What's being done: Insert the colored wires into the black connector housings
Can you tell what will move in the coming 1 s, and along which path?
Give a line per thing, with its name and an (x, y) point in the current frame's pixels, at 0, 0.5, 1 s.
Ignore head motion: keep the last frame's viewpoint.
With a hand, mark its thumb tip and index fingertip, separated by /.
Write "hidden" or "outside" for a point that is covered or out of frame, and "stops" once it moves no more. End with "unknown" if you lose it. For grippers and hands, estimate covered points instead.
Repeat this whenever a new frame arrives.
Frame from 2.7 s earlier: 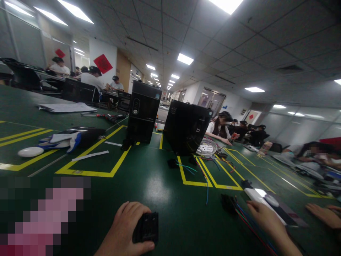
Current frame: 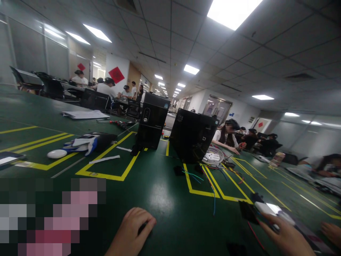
black connector with colored wires: (248, 212) (266, 173) (222, 168)
left hand: (155, 219)/(154, 230) (153, 215)/(154, 230) (154, 219)/(157, 213)
right hand: (260, 220)/(259, 216) (283, 186)/(281, 183) (237, 185)/(234, 173)

